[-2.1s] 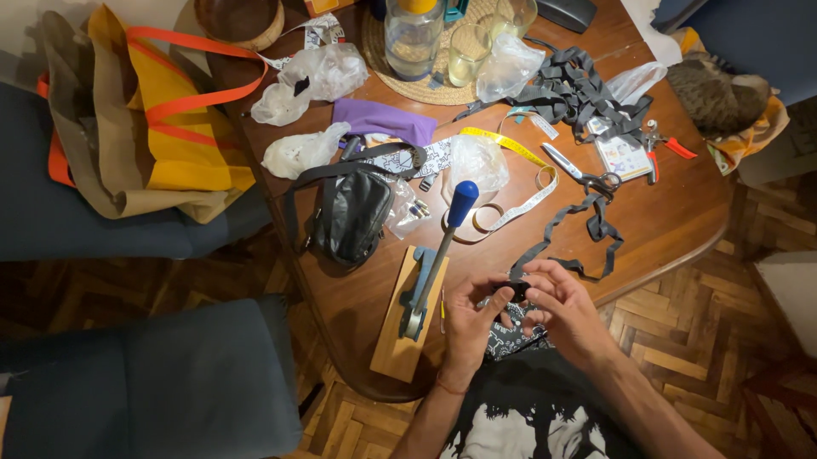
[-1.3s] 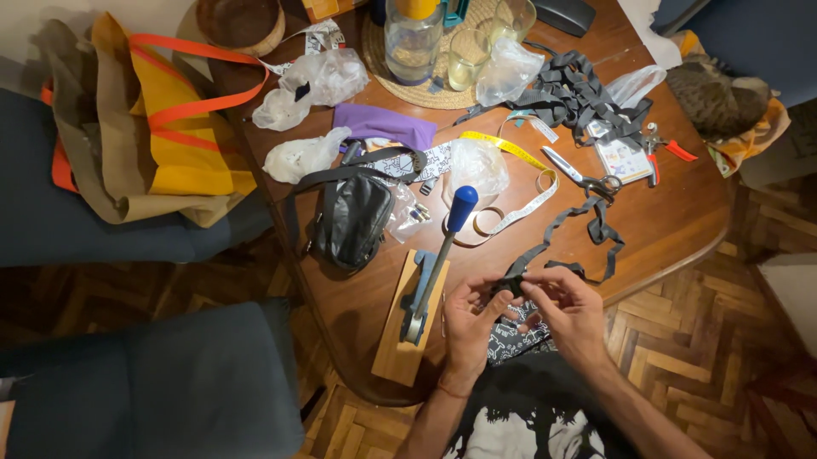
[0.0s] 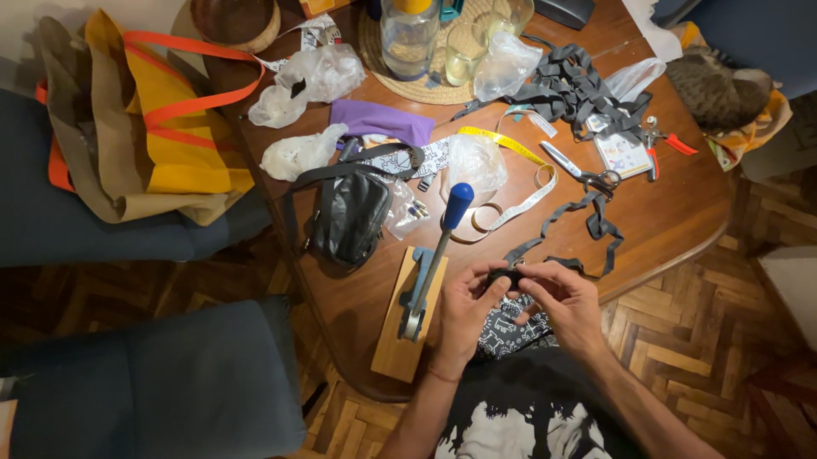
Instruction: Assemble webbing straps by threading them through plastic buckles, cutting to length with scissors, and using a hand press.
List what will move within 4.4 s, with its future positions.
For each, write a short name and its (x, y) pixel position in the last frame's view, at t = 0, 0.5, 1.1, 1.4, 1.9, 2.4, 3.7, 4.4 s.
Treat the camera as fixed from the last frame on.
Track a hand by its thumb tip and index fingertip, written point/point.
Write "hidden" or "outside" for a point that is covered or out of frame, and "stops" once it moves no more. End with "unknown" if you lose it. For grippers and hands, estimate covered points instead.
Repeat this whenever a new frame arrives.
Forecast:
black webbing strap with buckle: (507, 275) (508, 276) (515, 285) (516, 290) (530, 290) (539, 296) (536, 286) (537, 295)
left hand: (510, 278)/(506, 259) (512, 284)/(502, 270) (526, 301)/(508, 272) (524, 305)/(511, 276) (535, 306)/(518, 283) (544, 314)/(525, 288) (524, 290)/(518, 289) (527, 304)/(524, 285)
right hand: (521, 282)/(517, 266) (519, 289)/(517, 273) (542, 273)/(538, 270) (530, 290)/(530, 268) (591, 257)/(588, 248) (571, 255)/(581, 241) (544, 299)/(547, 259) (544, 309)/(544, 280)

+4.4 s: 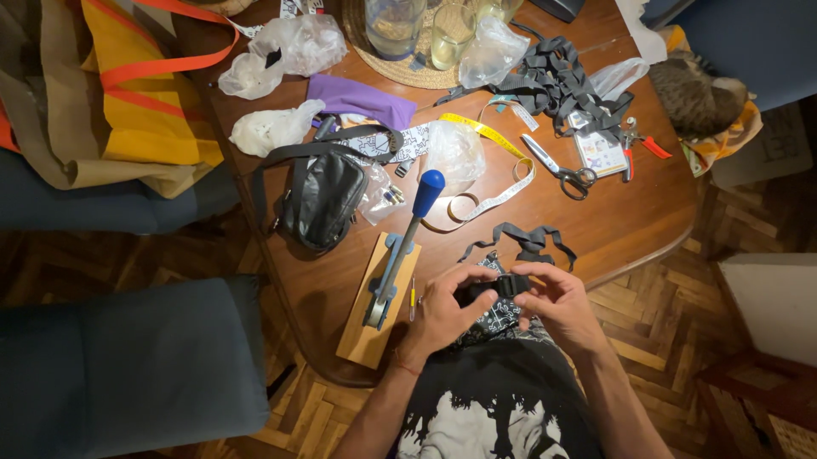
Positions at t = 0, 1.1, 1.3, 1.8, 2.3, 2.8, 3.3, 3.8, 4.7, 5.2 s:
black webbing strap with buckle: (507, 286) (506, 277) (494, 272) (493, 287) (498, 291) (494, 265) stops
left hand: (496, 293)/(495, 274) (511, 299)/(504, 265) (510, 296)/(485, 264) (512, 311)/(490, 270) (506, 307)/(484, 279) (497, 297)/(476, 268) (471, 268)/(475, 254) (467, 275)/(477, 245) (483, 274)/(486, 250) (486, 276)/(463, 245)
right hand: (513, 300)/(515, 271) (516, 269)/(522, 234) (517, 274)/(518, 263) (504, 284)/(504, 298) (525, 307)/(506, 301) (519, 279)/(516, 284) (513, 284)/(497, 282) (484, 297)/(494, 313) (485, 282)/(498, 276) (501, 269)/(495, 266)

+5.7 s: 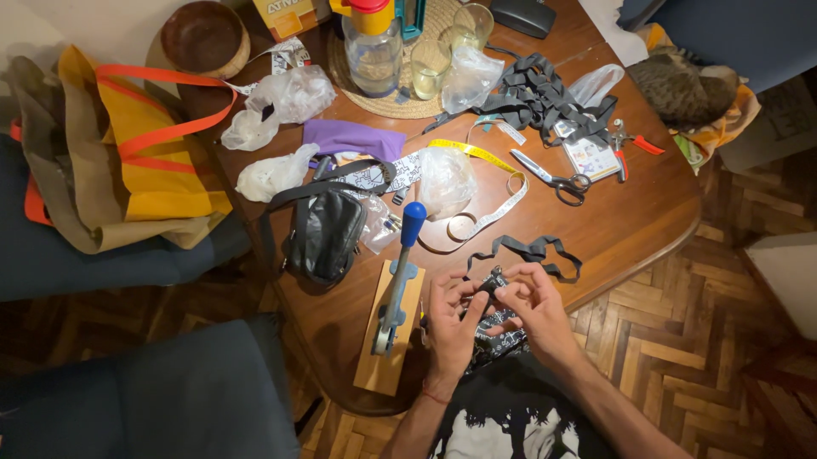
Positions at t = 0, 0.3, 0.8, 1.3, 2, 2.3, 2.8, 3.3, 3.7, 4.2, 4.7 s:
black webbing strap with buckle: (493, 282) (492, 281) (488, 278) (487, 278) (500, 279) (522, 262) (541, 245) (562, 254) stops
left hand: (485, 293)/(463, 269) (481, 287)/(473, 274) (476, 284)/(472, 272) (480, 282)/(476, 272) (496, 284)/(496, 272) (508, 272)/(511, 263) (523, 247)/(522, 240) (553, 254)/(546, 237) (565, 259)/(556, 237) (562, 262)/(555, 239) (570, 266)/(561, 241)
right hand: (498, 292)/(504, 275) (499, 288)/(497, 285) (498, 292)/(486, 284) (490, 285)/(487, 283) (510, 281)/(511, 281) (538, 247)/(534, 244) (560, 238)/(557, 233) (569, 245)/(567, 244) (567, 255)/(566, 249) stops

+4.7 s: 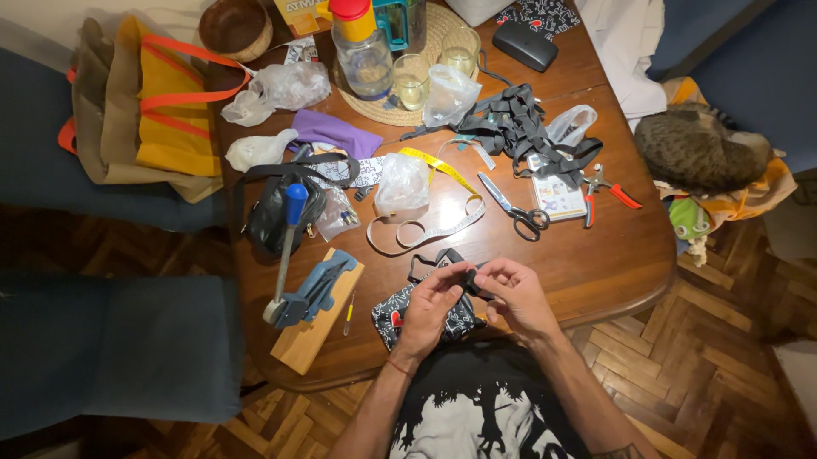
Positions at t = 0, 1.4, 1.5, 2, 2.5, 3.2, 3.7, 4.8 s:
black webbing strap with buckle: (470, 280) (475, 278) (480, 279) (481, 286) (481, 278) (442, 260) (426, 253) (451, 239)
left hand: (463, 288)/(465, 263) (464, 276)/(469, 273) (467, 279)/(471, 274) (494, 302)/(485, 276) (481, 296)/(475, 276) (403, 259)/(403, 249) (403, 211)/(397, 214) (428, 283)/(421, 273)
right hand: (477, 281)/(480, 274) (518, 239)/(513, 239) (520, 241)/(515, 240) (520, 246)/(516, 244) (557, 228)/(554, 228) (538, 261)/(541, 249) (475, 331)/(472, 318) (446, 283)/(453, 284)

